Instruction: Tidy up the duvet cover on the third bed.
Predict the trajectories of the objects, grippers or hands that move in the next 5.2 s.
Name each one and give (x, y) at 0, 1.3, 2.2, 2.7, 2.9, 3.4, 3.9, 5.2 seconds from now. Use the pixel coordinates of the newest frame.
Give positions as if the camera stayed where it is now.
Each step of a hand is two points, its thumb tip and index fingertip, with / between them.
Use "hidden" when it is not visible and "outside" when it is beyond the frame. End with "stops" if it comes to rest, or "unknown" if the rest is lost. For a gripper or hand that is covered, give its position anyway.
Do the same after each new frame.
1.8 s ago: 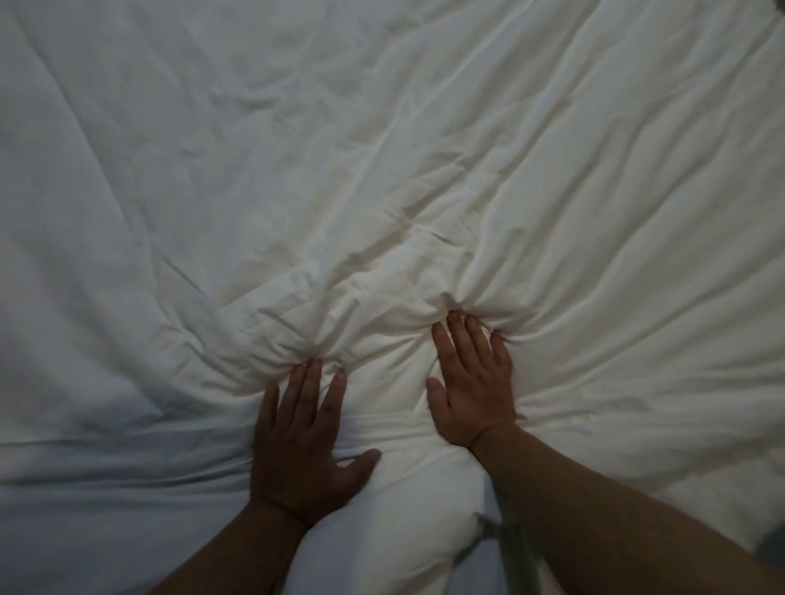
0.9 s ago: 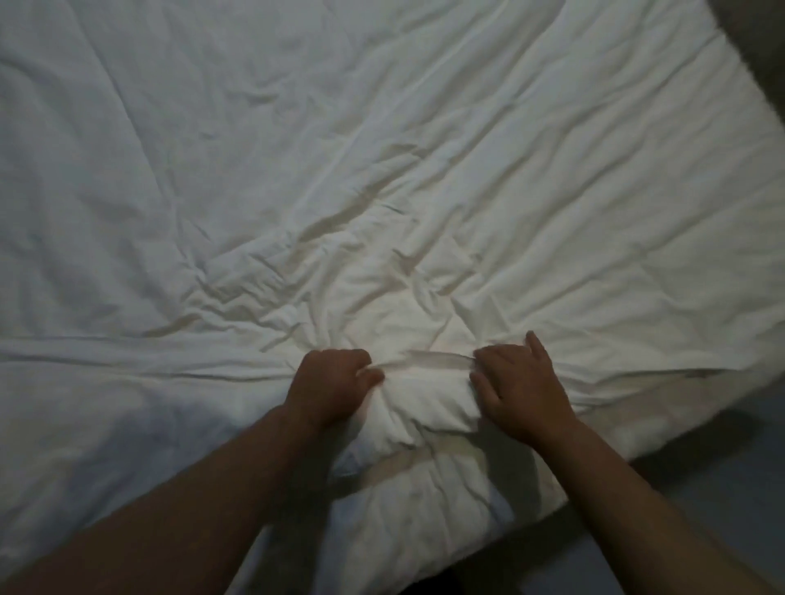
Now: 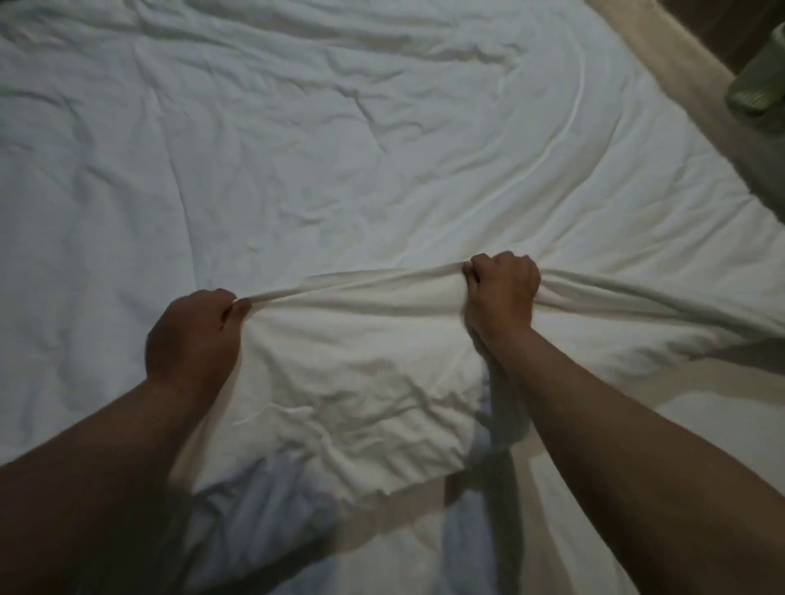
white duvet: (356, 233) (291, 200) (7, 303) outside outside outside outside (211, 199)
left hand: (237, 298)/(231, 321) (231, 238)/(223, 256) outside outside outside outside outside (298, 250)/(287, 207)
right hand: (474, 271)/(476, 281) (408, 212)/(411, 220) outside/(35, 368) outside outside outside outside (383, 236)/(402, 211)

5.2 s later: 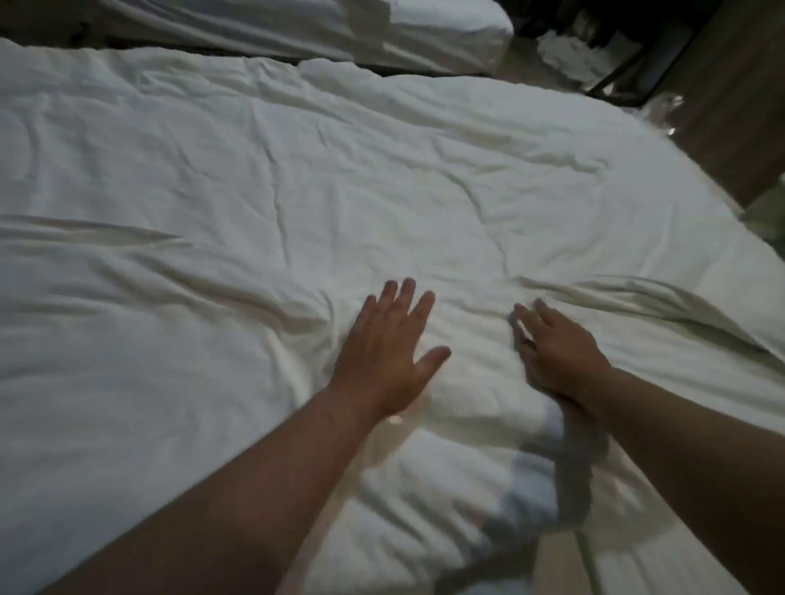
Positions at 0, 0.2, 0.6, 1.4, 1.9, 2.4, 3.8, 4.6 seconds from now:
white duvet: (331, 270) (408, 262) (456, 251) (470, 228) (453, 213) (435, 197) (466, 230) (672, 232)
left hand: (445, 347)/(423, 292) (456, 338)/(409, 293) (438, 256)/(427, 256) (436, 271)/(412, 241) (435, 274)/(409, 244) (433, 273)/(409, 252) (435, 272)/(404, 253) (737, 303)/(714, 304)
right hand: (513, 335)/(520, 306) (546, 325)/(581, 280) (571, 261)/(572, 266) (521, 282)/(527, 253) (518, 283)/(526, 255) (518, 266)/(513, 264) (519, 289)/(521, 264) outside

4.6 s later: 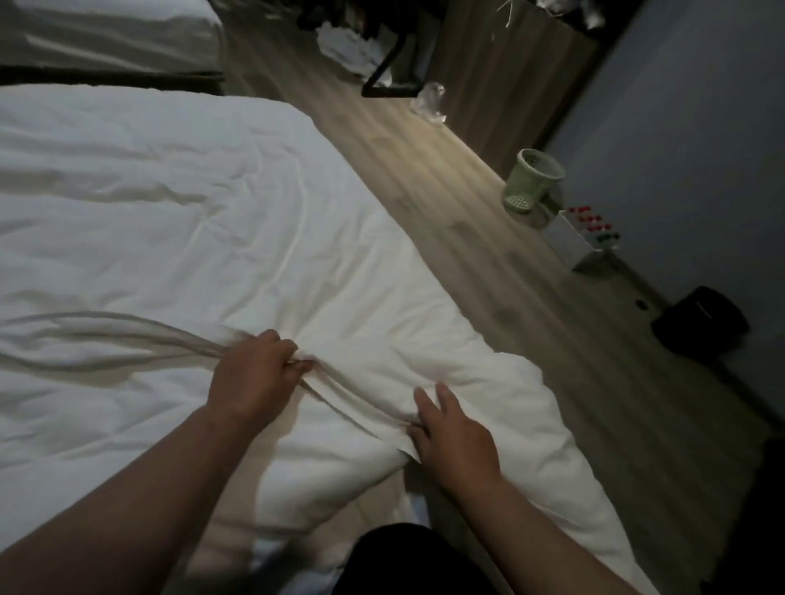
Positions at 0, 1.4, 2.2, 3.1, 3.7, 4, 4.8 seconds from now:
white duvet: (208, 294) (133, 275) (96, 288) (112, 307) outside outside (74, 303)
left hand: (313, 363)/(290, 370) (102, 309)/(74, 303) (100, 352)/(45, 339) (216, 460)/(157, 434) outside outside (104, 491)/(56, 451)
right hand: (410, 427)/(415, 393) (331, 257)/(336, 228) (269, 279)/(274, 256) (355, 367)/(360, 333) (188, 461)/(203, 394) (196, 460)/(214, 400) (202, 440)/(221, 377)

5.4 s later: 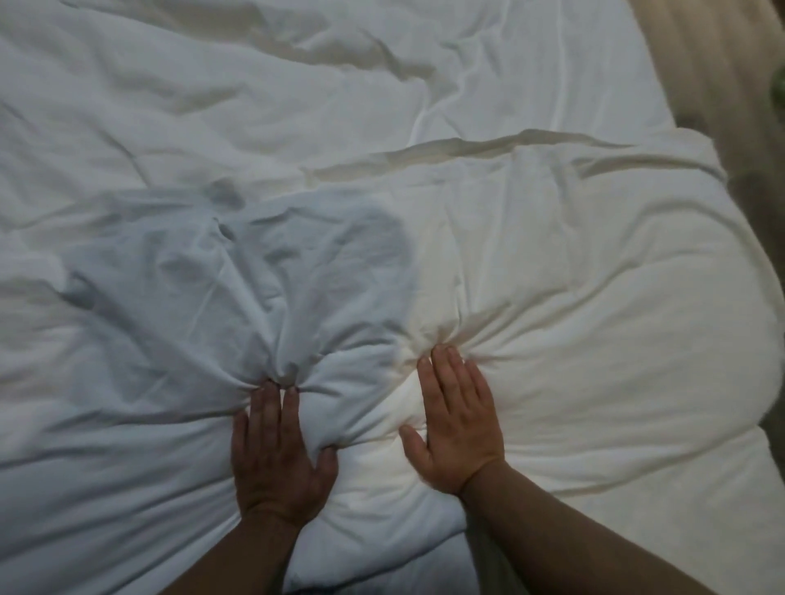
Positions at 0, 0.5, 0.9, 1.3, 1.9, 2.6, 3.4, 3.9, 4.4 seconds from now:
white duvet: (343, 233) (377, 251) (405, 273) (399, 286) (403, 295) (433, 306) (638, 299) (603, 302) (610, 317)
left hand: (324, 440)/(285, 386) (322, 434)/(283, 382) (321, 423)/(281, 376) (322, 423)/(279, 377) (325, 422)/(282, 372) (474, 408)/(421, 376) (663, 380)/(614, 349) (641, 378)/(605, 351) (637, 378)/(598, 350)
right hand: (405, 416)/(428, 354) (417, 426)/(425, 365) (562, 393)/(585, 339) (564, 392)/(586, 340) (556, 388)/(579, 336) (548, 381)/(571, 330) (720, 363)/(705, 325) (682, 364)/(663, 335) (730, 373)/(709, 297)

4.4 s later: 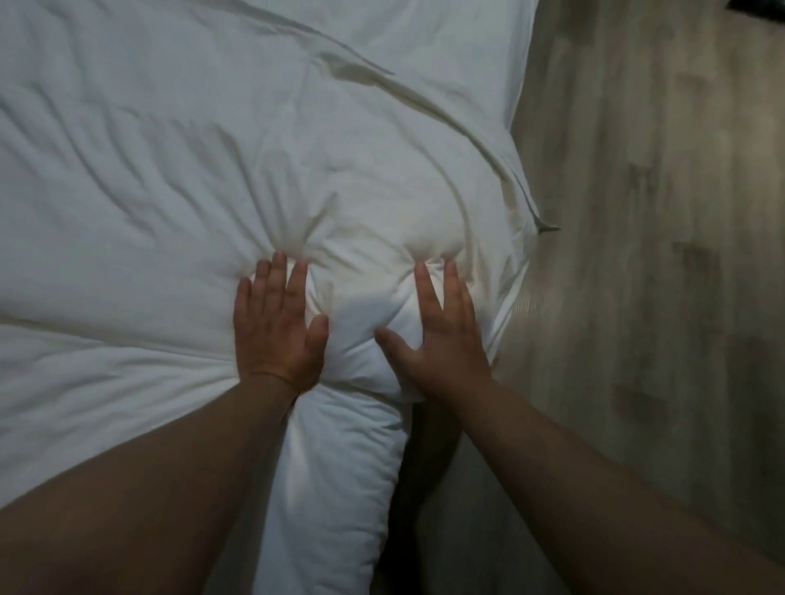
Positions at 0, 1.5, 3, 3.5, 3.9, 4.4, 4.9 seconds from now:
white duvet: (245, 172) (10, 30) stops

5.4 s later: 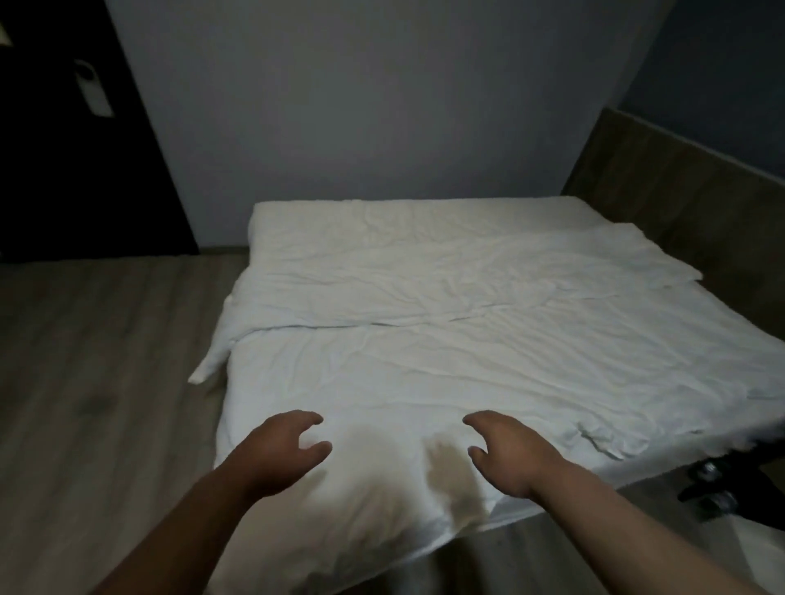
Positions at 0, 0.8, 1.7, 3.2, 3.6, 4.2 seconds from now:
white duvet: (466, 343) (466, 343) (319, 436) (343, 361) (364, 343) (352, 342)
left hand: (330, 441)/(320, 414) (298, 565)/(268, 575) outside (170, 409)/(172, 407) (233, 387)/(209, 399) (277, 365)/(265, 371)
right hand: (469, 441)/(462, 411) (354, 547)/(335, 493) (279, 535)/(301, 547) (335, 403)/(337, 406) (333, 376)/(338, 379) (343, 363)/(346, 376)

